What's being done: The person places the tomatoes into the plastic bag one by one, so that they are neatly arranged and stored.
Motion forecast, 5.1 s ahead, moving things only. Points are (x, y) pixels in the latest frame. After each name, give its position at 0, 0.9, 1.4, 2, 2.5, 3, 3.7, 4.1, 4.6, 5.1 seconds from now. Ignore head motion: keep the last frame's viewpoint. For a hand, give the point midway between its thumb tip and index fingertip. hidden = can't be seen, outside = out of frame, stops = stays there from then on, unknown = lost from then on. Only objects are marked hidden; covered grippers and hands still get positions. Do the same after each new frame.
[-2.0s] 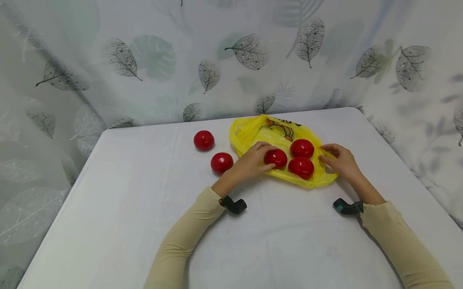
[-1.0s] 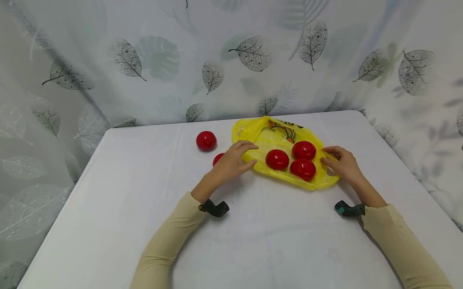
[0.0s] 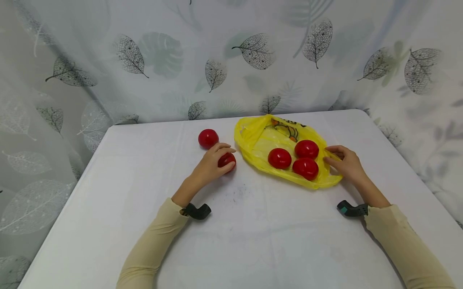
red tomato: (226, 162) (226, 162) (229, 157) (238, 148) (249, 142) (262, 138) (277, 134) (282, 133) (287, 133) (287, 135)
left hand: (237, 158) (234, 162) (237, 157) (246, 149) (258, 142) (270, 138) (286, 134) (291, 134) (295, 133) (296, 135)

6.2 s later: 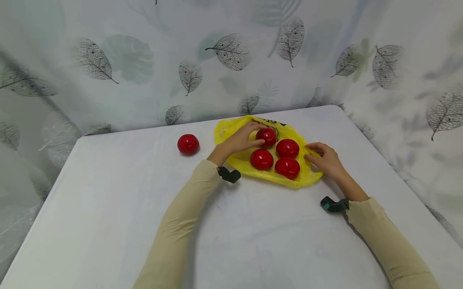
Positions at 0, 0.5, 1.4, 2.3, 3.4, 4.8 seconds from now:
red tomato: (188, 144) (188, 144) (188, 144) (188, 144) (187, 145) (198, 137)
left hand: (268, 136) (256, 135) (225, 135) (201, 138) (195, 142) (207, 136)

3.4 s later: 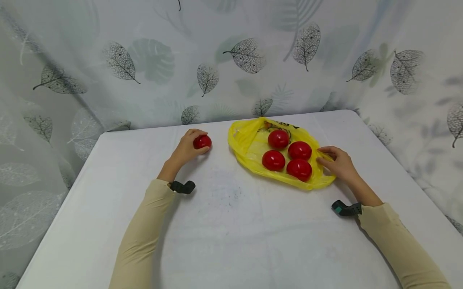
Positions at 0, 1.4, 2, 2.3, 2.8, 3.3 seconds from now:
red tomato: (202, 144) (213, 136) (228, 136) (238, 136) (253, 140) (255, 144)
left hand: (210, 141) (221, 136) (237, 135) (246, 136) (261, 140) (264, 143)

